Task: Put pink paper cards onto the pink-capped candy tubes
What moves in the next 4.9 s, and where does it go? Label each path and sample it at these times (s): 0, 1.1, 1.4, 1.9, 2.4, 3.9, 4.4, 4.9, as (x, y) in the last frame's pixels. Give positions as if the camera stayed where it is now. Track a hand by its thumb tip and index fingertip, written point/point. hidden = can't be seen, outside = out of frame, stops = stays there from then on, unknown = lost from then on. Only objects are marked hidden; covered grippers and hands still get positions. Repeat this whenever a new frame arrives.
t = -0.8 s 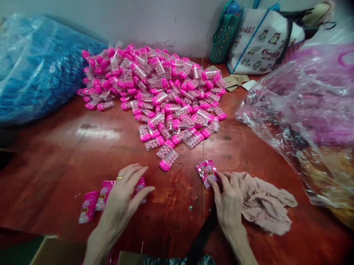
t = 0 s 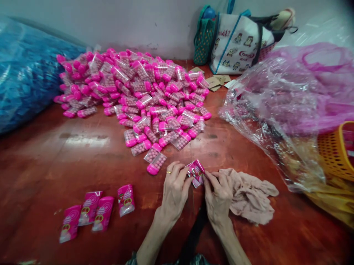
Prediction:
pink printed card sleeve: (196, 172) (206, 174) (201, 179) (187, 189) (179, 188) (134, 182) (129, 180) (134, 179)
pink-capped clear candy tube: (157, 163) (157, 163) (157, 163) (157, 163) (157, 163) (155, 164) (165, 177) (169, 180)
left hand: (190, 176)/(193, 168) (189, 178)/(193, 171) (194, 177)/(189, 163) (187, 178)/(186, 181) (175, 176)/(173, 181) (116, 176)/(115, 178) (110, 173)/(108, 176) (120, 177)/(123, 177)
right hand: (207, 177)/(204, 172) (217, 175)/(212, 174) (210, 176)/(205, 183) (192, 184)/(189, 193) (180, 185)/(183, 181) (151, 171)/(150, 160) (164, 181)/(165, 179) (152, 187)/(160, 187)

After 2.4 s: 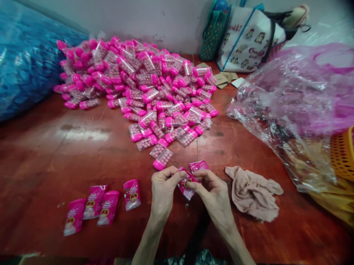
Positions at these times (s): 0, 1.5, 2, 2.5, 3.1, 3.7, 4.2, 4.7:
pink printed card sleeve: (187, 184) (140, 177) (134, 175) (142, 173) (152, 169) (154, 160) (154, 164) (155, 158)
pink-capped clear candy tube: (163, 160) (160, 159) (169, 173) (175, 175) (178, 181) (173, 178) (178, 180) (176, 178)
left hand: (184, 172)/(182, 177) (124, 170)/(123, 172) (118, 167)/(116, 170) (131, 170)/(134, 171) (145, 163)/(149, 163) (161, 163)/(160, 153) (161, 167)/(162, 156) (160, 168)/(167, 165)
right hand: (190, 181)/(192, 177) (159, 167)/(157, 155) (171, 176)/(172, 174) (164, 182)/(171, 182) (168, 188)/(167, 176) (172, 184)/(169, 168) (172, 186)/(170, 175) (172, 184)/(170, 176)

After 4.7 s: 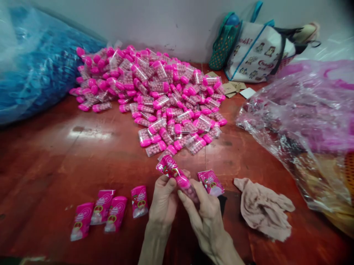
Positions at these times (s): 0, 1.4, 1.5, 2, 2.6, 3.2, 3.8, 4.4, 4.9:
pink printed card sleeve: (168, 166) (183, 168) (181, 168) (177, 171) (177, 172) (176, 168) (181, 163) (176, 171) (162, 175)
pink-capped clear candy tube: (188, 188) (192, 188) (190, 188) (186, 189) (180, 188) (180, 187) (185, 182) (183, 188) (173, 185)
right hand: (184, 195)/(182, 186) (191, 199)/(191, 184) (190, 195)/(185, 183) (184, 195)/(178, 186) (184, 190)/(185, 176) (188, 192)/(184, 180) (191, 186)/(186, 178) (192, 188)/(186, 184) (185, 192)/(181, 179)

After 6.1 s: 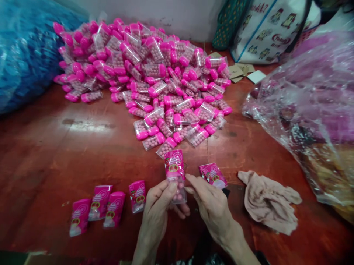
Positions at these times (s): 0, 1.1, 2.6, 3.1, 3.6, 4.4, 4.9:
pink printed card sleeve: (175, 166) (178, 165) (169, 188) (185, 215) (181, 201) (73, 218) hidden
pink-capped clear candy tube: (177, 187) (180, 186) (189, 206) (197, 224) (189, 210) (73, 220) hidden
left hand: (178, 184)/(183, 190) (180, 191)/(185, 197) (169, 202)/(172, 182) (191, 225)/(201, 215) (186, 210)/(196, 200) (86, 207)/(76, 193) (64, 244)/(70, 226)
right hand: (192, 191)/(186, 176) (192, 188)/(185, 184) (194, 218)/(187, 214) (202, 244)/(191, 220) (185, 229)/(182, 221) (167, 222)/(165, 215) (78, 261)/(80, 238)

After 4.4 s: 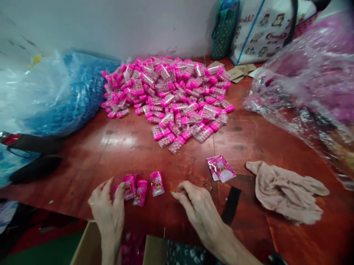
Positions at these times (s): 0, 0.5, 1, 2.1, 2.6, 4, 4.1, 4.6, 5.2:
pink printed card sleeve: (222, 169) (222, 169) (216, 164) (214, 164) (206, 164) (167, 171) (161, 168) (157, 164) (156, 160)
pink-capped clear candy tube: (177, 144) (177, 144) (177, 144) (177, 144) (177, 144) (177, 144) (177, 144) (177, 154) (172, 164)
left hand: (123, 184)/(116, 176) (110, 210)/(113, 200) unknown
right hand: (177, 197)/(176, 192) (118, 227)/(118, 211) (210, 170)/(210, 166) (229, 168)/(224, 167) (215, 167)/(212, 175) (180, 160)/(177, 161) (175, 152)/(173, 149) (178, 162)/(174, 152) (172, 165)/(171, 159)

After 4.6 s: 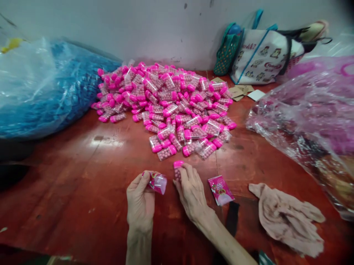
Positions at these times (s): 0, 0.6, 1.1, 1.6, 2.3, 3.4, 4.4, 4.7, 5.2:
pink printed card sleeve: (157, 183) (156, 178) (164, 172) (165, 167) (174, 166) (176, 166) (186, 168) (190, 172) (206, 208)
pink-capped clear candy tube: (179, 171) (177, 187) (181, 186) (182, 183) (190, 183) (190, 183) (195, 186) (193, 199) (193, 234)
left hand: (149, 172)/(149, 173) (152, 172)/(148, 173) (159, 167)/(159, 165) (174, 167)/(177, 161) (181, 174)/(189, 172) (183, 180)/(190, 176) (194, 183)/(201, 183) (196, 185)/(203, 193) (202, 222)/(211, 238)
right hand: (181, 181)/(177, 170) (180, 191)/(177, 181) (187, 195)/(183, 177) (189, 195)/(185, 176) (198, 197)/(199, 177) (195, 194)/(188, 187) (198, 196)/(190, 188) (220, 178)/(214, 172) (217, 199)/(223, 210)

